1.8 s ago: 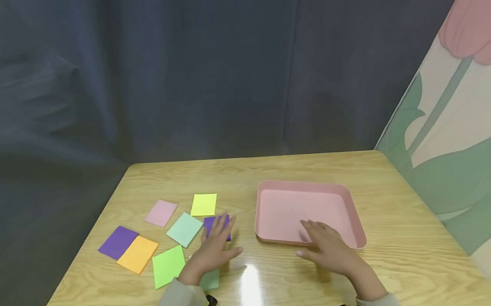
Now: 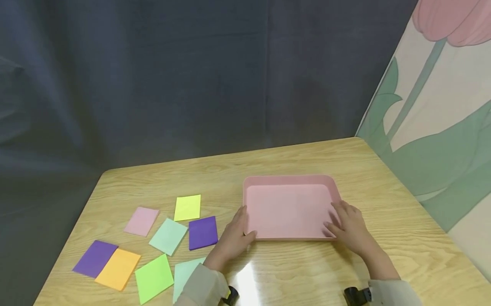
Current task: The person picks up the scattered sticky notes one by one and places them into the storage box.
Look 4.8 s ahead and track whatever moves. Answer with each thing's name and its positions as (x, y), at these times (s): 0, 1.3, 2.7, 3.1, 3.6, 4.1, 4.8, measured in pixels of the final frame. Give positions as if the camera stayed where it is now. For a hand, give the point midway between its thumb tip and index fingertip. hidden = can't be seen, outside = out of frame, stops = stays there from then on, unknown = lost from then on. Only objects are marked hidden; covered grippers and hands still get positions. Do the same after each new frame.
pink plastic tray: (293, 207) (287, 218) (276, 235) (274, 239) (272, 244) stops
left hand: (256, 218) (247, 231) (237, 253) (236, 258) (233, 262) (228, 264) (206, 278)
right hand: (334, 213) (340, 226) (331, 238) (331, 242) (332, 241) (336, 244) (336, 244)

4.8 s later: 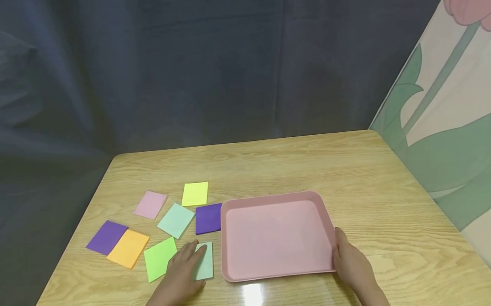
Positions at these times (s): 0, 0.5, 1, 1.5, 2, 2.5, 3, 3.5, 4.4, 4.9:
mint green sticky note pad: (196, 262) (198, 260) (198, 258) (196, 250) (208, 244) (237, 240) (263, 245) (280, 246) (287, 252) (292, 254)
left hand: (211, 263) (210, 260) (208, 256) (204, 247) (217, 241) (247, 239) (275, 243) (290, 246) (301, 254) (300, 254)

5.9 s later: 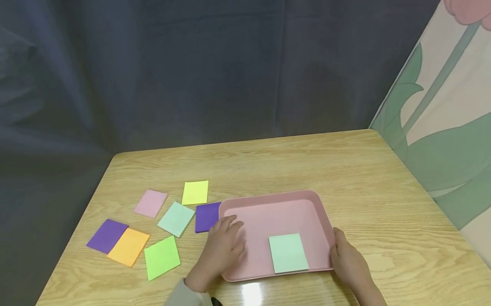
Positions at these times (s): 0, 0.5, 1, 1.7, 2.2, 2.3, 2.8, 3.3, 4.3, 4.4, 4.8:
left hand: (249, 232) (225, 213) (219, 217) (224, 218) (224, 219) (222, 218) (218, 222) (217, 220) (214, 219) stops

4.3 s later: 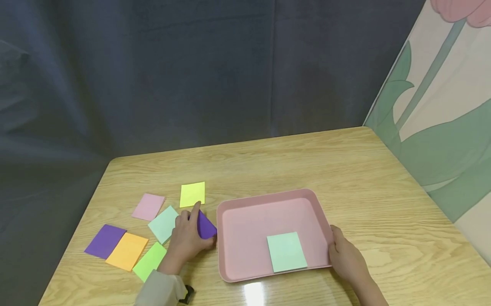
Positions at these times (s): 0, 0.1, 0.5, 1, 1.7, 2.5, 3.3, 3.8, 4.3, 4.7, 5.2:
purple sticky note pad: (203, 225) (203, 224) (202, 222) (204, 219) (219, 218) (240, 224) (255, 230) (268, 238) (275, 245) stops
left hand: (212, 220) (211, 219) (210, 220) (213, 216) (227, 215) (249, 220) (265, 226) (277, 236) (286, 242) (290, 243) (290, 244)

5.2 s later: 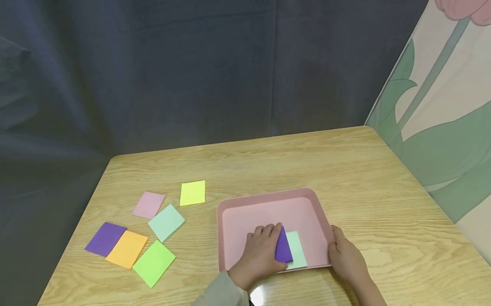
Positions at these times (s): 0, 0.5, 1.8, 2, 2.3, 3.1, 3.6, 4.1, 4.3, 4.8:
purple sticky note pad: (277, 245) (279, 246) (286, 251) stops
left hand: (290, 243) (295, 247) (294, 247) (290, 246) (284, 243) (248, 222) (232, 214) (214, 204) (211, 205) (208, 203)

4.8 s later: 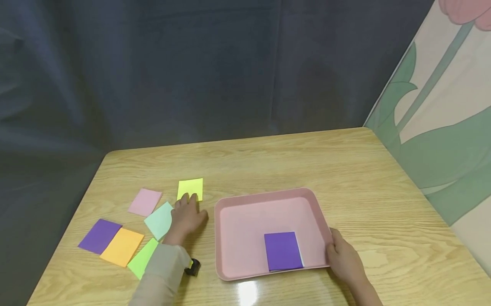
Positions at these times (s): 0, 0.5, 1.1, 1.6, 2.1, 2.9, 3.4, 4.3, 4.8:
yellow sticky note pad: (189, 190) (189, 190) (189, 190) (190, 191) (195, 194) (198, 201) (200, 196) (233, 208) (246, 211)
left hand: (206, 202) (207, 199) (205, 193) (204, 192) (208, 196) (213, 202) (214, 195) (249, 209) (258, 215)

